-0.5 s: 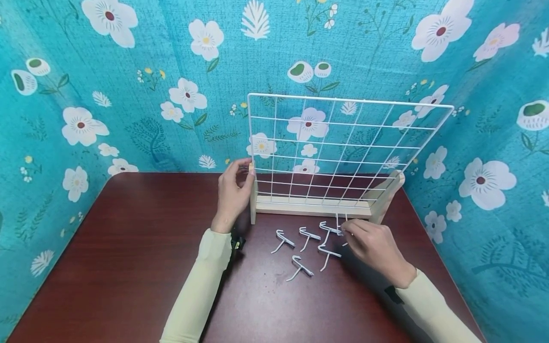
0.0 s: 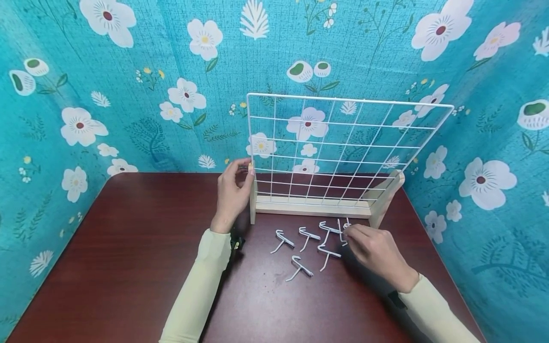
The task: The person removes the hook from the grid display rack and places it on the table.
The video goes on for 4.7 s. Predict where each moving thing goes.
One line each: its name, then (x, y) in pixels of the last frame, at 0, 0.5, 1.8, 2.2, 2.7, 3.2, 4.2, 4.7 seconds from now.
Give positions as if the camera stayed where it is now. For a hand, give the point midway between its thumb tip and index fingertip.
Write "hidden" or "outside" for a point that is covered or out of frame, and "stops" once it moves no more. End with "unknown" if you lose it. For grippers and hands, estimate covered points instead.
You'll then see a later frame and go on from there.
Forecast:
white metal display hook: (344, 230) (347, 237) (347, 250) stops
right hand: (351, 238) (355, 243) (358, 256) (360, 257) (359, 263) (358, 266) stops

